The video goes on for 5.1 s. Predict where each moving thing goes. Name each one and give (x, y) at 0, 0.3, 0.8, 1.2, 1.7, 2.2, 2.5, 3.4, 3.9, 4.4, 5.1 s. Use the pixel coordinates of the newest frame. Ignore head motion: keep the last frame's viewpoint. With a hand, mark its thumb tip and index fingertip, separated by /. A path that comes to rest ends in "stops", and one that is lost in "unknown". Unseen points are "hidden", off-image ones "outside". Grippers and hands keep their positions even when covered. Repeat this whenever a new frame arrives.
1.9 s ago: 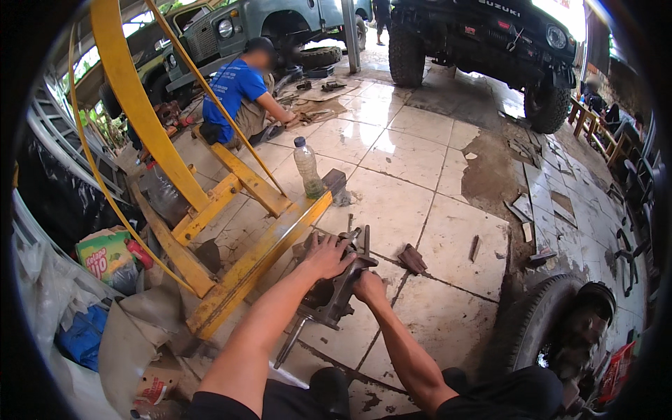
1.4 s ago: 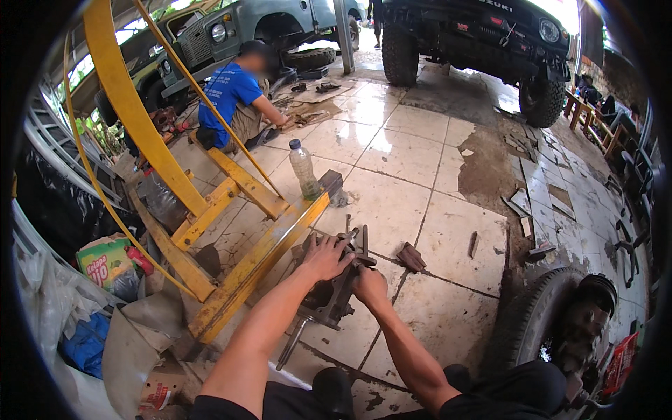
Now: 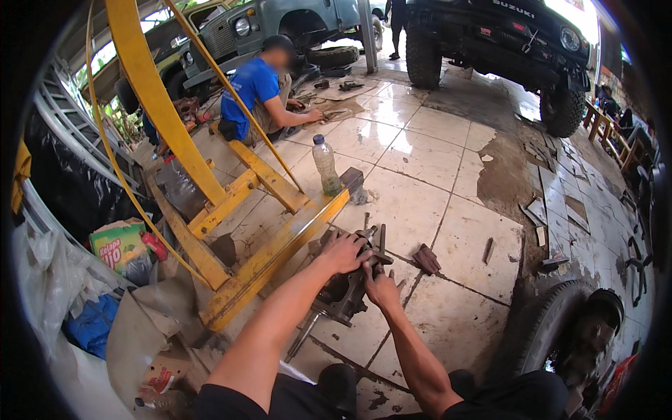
right hand: (364, 265)/(377, 264) (364, 261)/(379, 264) (371, 266)/(380, 261) (372, 266)/(378, 269) (376, 268)/(380, 275) (373, 281)/(379, 267) (378, 272)/(386, 270) (356, 268)/(371, 258) (355, 273)/(373, 261) (362, 271)/(374, 261) (360, 269)/(373, 260)

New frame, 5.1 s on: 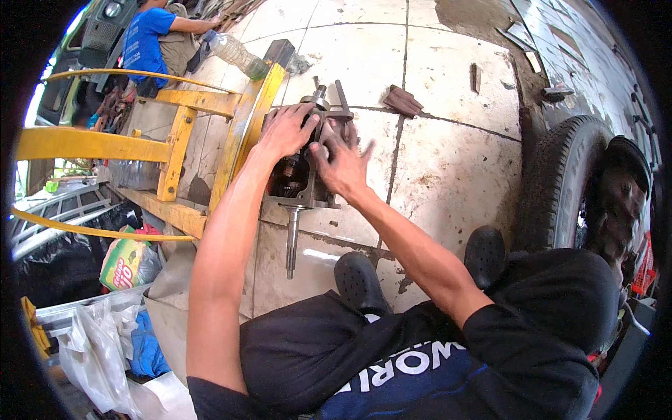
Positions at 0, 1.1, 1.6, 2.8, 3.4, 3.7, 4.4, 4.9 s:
metal gearbox housing with shaft: (301, 162) (301, 160) (322, 159) (307, 157) stops
reddish-brown sandpaper sheet: (338, 130) (338, 132) (371, 192) (398, 138) (378, 149) (377, 159) (389, 165) (374, 140)
left hand: (314, 117)/(310, 103) (315, 115)/(311, 98) (328, 139)/(320, 111) (336, 249)/(327, 205) (341, 195)/(333, 153) (367, 192)/(353, 176) (376, 152)/(368, 143) (350, 127)/(343, 116)
right hand: (317, 141)/(333, 124) (311, 167)/(335, 130) (376, 180)/(366, 177) (396, 148)/(393, 131) (381, 159)/(372, 145) (389, 150)/(375, 148) (406, 163)/(394, 155) (409, 154)/(397, 141)

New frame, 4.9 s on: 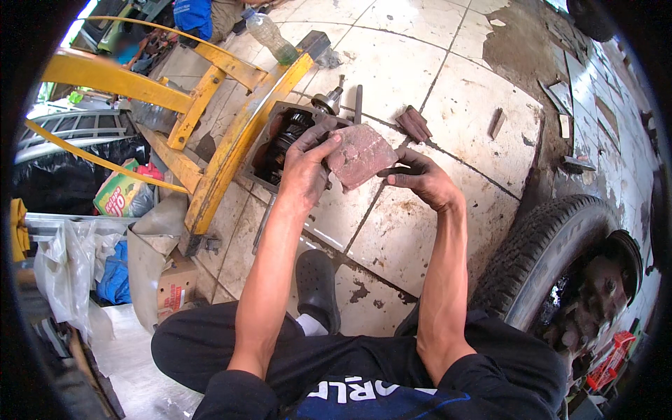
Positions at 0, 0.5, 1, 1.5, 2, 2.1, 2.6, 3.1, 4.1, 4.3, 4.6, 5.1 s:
metal gearbox housing with shaft: (286, 145) (286, 145) (286, 145) (286, 145) (286, 145) (286, 145) (286, 145) (303, 151) stops
reddish-brown sandpaper sheet: (360, 155) (371, 146) (375, 141) (351, 113) (345, 109) (348, 125) (378, 158) (339, 177) (354, 156) (350, 157) (363, 135) (346, 147)
left hand: (338, 138)/(339, 124) (348, 141)/(345, 118) (355, 118)/(358, 111) (324, 101)/(315, 95) (325, 116)/(323, 115) (328, 132)/(326, 129) (306, 172)/(286, 131) (316, 150)/(279, 118) (325, 155)/(282, 125) unknown
right hand: (389, 179)/(384, 162) (390, 149)/(385, 128) (391, 144)/(377, 120) (429, 120)/(348, 83) (388, 133)/(339, 108) (356, 133)/(335, 118) (368, 160)/(372, 143) (324, 186)/(335, 157) (341, 167)/(340, 141) (340, 163)/(338, 140) (347, 148)/(349, 124) (340, 159)/(336, 131)

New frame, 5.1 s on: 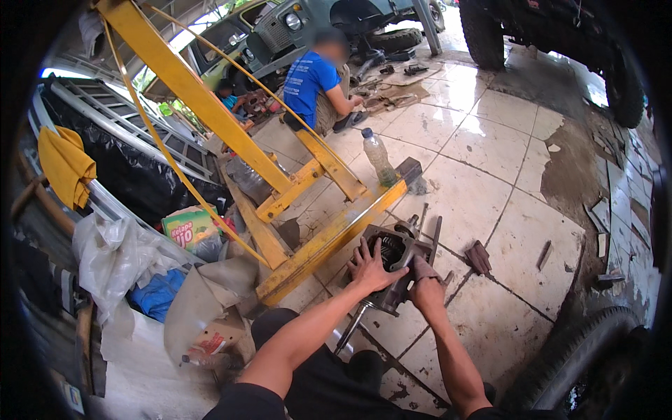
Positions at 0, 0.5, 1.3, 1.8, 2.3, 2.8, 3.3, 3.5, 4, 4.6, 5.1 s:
reddish-brown sandpaper sheet: (424, 271) (430, 265) (427, 264) (439, 275) (434, 274) (430, 280) (434, 270) (430, 283) (428, 278) (428, 279) (427, 273)
right hand: (416, 280)/(419, 256) (421, 280)/(423, 259) (423, 278)/(426, 259) (427, 278)/(433, 264) (414, 283)/(429, 262) (406, 282)/(430, 266) (417, 273)/(429, 257) (413, 282)/(428, 265) (411, 277)/(427, 261) stops

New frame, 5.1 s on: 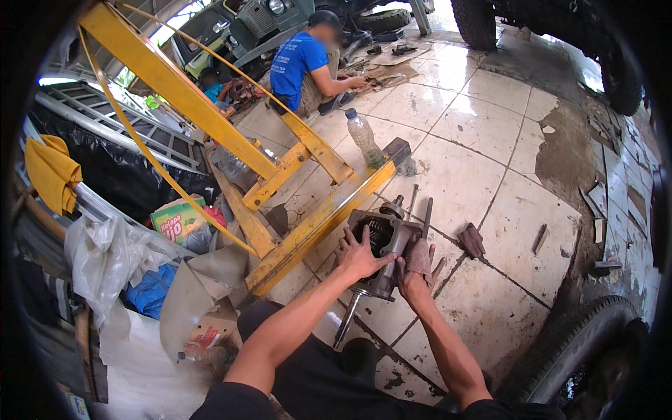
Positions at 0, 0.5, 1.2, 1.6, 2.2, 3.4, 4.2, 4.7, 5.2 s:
reddish-brown sandpaper sheet: (418, 259) (418, 258) (421, 262) (430, 254) (413, 270) (417, 275) (408, 280) (412, 279) (455, 279)
left hand: (394, 257)/(363, 225) (395, 259)/(363, 226) (393, 259)/(364, 224) (392, 262)/(365, 217) (389, 267)/(363, 217) (383, 273)/(371, 218) (383, 271)/(369, 220) stops
right hand: (402, 260)/(420, 243) (403, 260)/(419, 244) (408, 265)/(415, 244) (416, 265)/(416, 249) (414, 276)/(410, 258) (405, 283)/(412, 262) (401, 282)/(404, 266) (407, 287)/(406, 266) (445, 278)/(453, 263)

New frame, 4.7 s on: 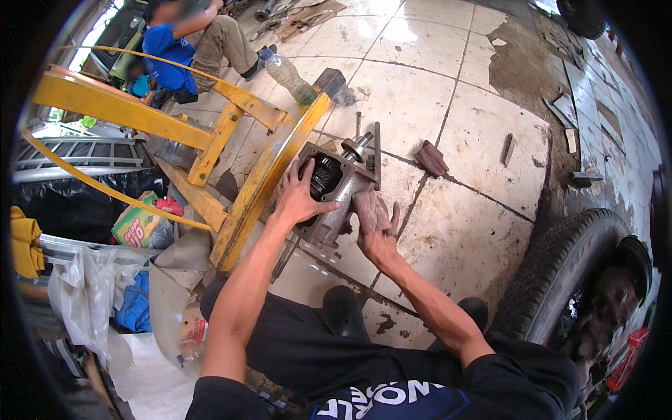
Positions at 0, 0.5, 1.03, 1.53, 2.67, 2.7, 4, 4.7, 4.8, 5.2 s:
reddish-brown sandpaper sheet: (371, 211) (419, 202) (354, 218) (352, 213) (427, 173) (440, 173) (355, 223) (381, 220) stops
left hand: (337, 209)/(308, 159) (334, 206)/(296, 158) (334, 207)/(293, 159) (333, 208)/(295, 161) (337, 203)/(293, 159) (335, 204)/(291, 160) (322, 197)/(294, 172) (353, 192)/(324, 152) stops
right hand: (368, 221)/(361, 199) (407, 203)/(412, 185) (339, 223)/(356, 199) (326, 222)/(357, 194) (424, 179)/(421, 167) (430, 178)/(426, 169) (331, 220)/(333, 221) (356, 208)/(360, 215) (357, 213)/(364, 220) (374, 210)/(376, 218)

